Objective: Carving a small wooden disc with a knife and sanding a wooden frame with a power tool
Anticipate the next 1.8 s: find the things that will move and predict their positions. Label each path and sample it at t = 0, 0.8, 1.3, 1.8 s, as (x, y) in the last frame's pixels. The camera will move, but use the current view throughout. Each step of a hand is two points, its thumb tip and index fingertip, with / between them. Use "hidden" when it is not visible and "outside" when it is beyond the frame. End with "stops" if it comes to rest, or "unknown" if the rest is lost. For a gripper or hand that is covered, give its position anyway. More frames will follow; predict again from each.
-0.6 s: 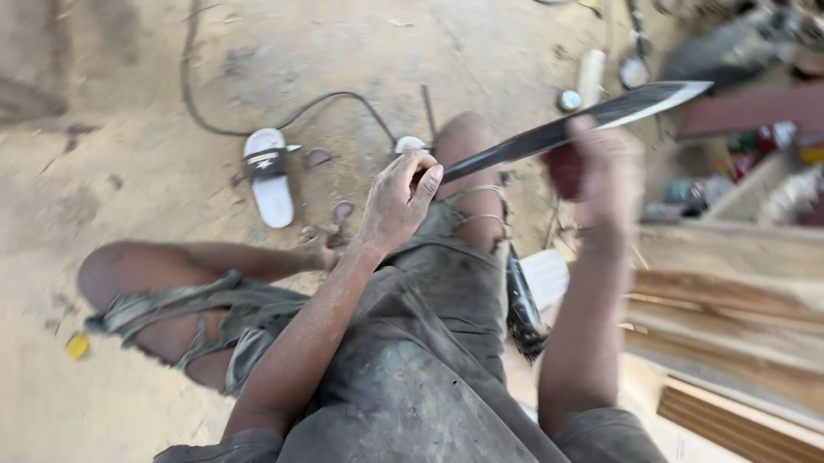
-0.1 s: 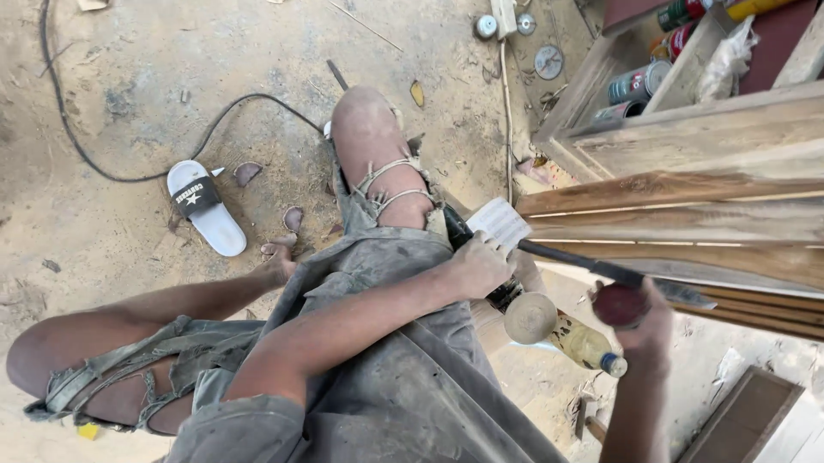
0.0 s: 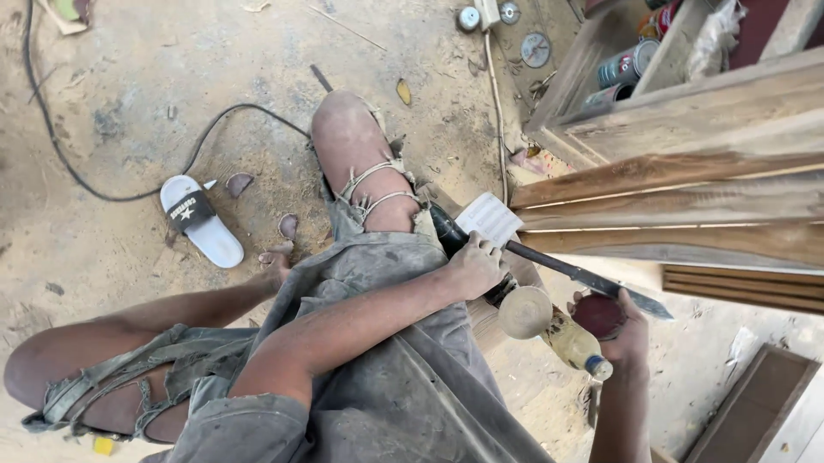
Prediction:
long dark-bladed knife: (572, 271) (530, 265) (512, 268) (519, 278)
dark red round disc: (597, 316) (569, 309) hidden hidden
left hand: (491, 268)/(501, 257) (504, 248)/(502, 252) (491, 242)/(492, 237) (491, 268)/(493, 263)
right hand: (625, 287)/(597, 290) (572, 283)/(557, 285) (600, 384)/(601, 343) (684, 336)/(696, 311)

